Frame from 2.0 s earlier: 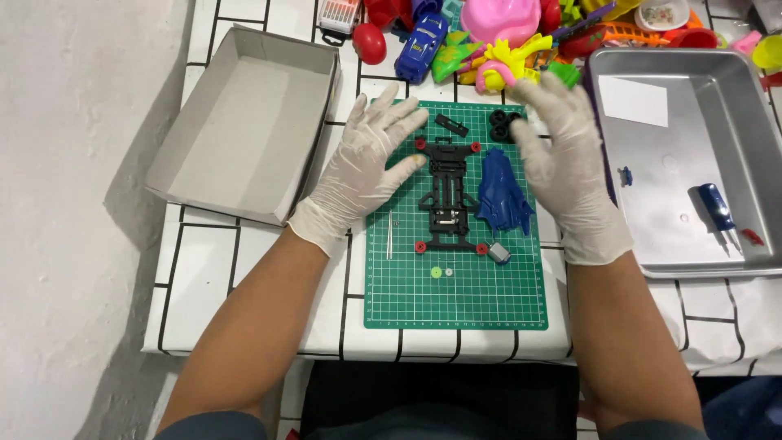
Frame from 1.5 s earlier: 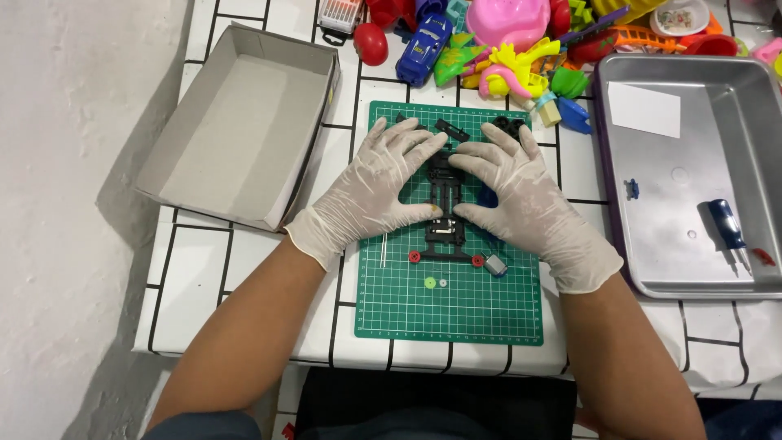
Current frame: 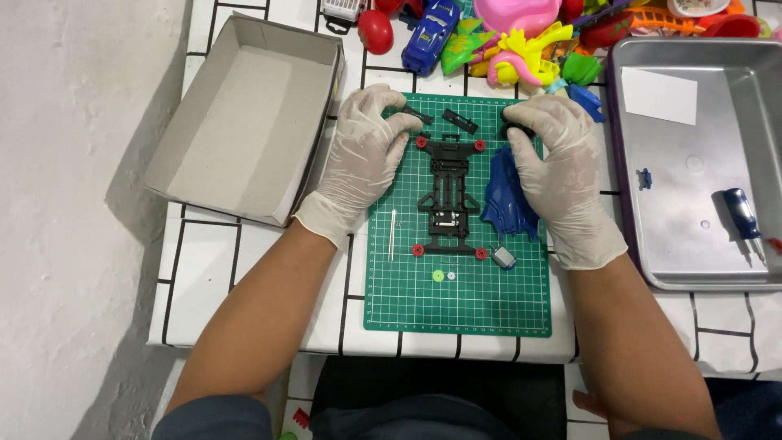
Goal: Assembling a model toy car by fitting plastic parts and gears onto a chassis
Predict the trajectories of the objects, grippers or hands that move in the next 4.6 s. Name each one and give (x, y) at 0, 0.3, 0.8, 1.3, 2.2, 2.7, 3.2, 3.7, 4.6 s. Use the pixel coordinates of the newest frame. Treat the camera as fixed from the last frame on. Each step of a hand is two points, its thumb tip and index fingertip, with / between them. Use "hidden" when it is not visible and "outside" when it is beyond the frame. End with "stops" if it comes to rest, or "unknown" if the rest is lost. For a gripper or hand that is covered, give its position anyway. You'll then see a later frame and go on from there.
left hand: (405, 134)/(416, 129) (407, 137)/(423, 130) (407, 128)/(429, 114) (411, 128)/(418, 118) (419, 135)/(426, 126) (423, 136)/(430, 126) (446, 157)/(443, 147) (441, 144)/(443, 139) (454, 161)/(449, 141)
right hand: (509, 131)/(506, 113) (502, 133)/(498, 114) (498, 135)/(494, 117) (503, 130)/(498, 132) (458, 264)/(460, 259) (457, 261)/(463, 260) (457, 165)/(454, 155) (464, 155)/(464, 134) (456, 153)/(455, 139)

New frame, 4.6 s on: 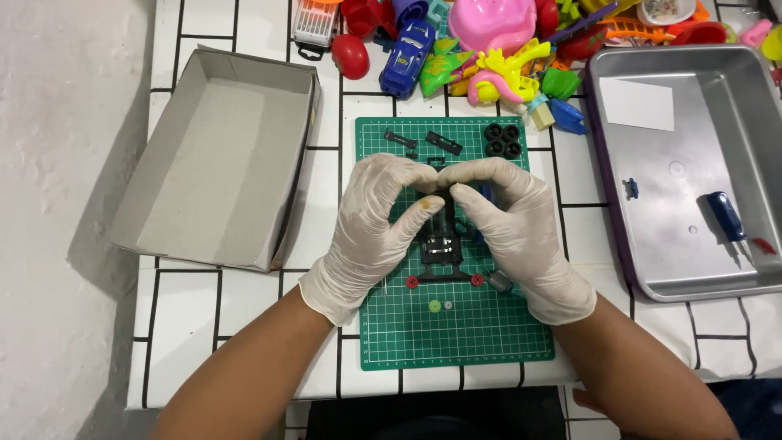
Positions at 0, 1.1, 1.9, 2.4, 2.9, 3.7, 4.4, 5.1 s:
left hand: (445, 198)/(438, 178) (427, 189)/(425, 190) (419, 214)/(420, 183) (421, 218)/(420, 191) (423, 216)/(421, 190) (403, 171)/(409, 126) (396, 157)/(389, 107) (402, 156)/(402, 152)
right hand: (446, 188)/(444, 174) (436, 196)/(439, 187) (442, 194)/(449, 191) (446, 195)/(453, 195) (448, 202)/(451, 190) (478, 172)/(473, 148) (495, 153)/(511, 99) (486, 150)/(480, 121)

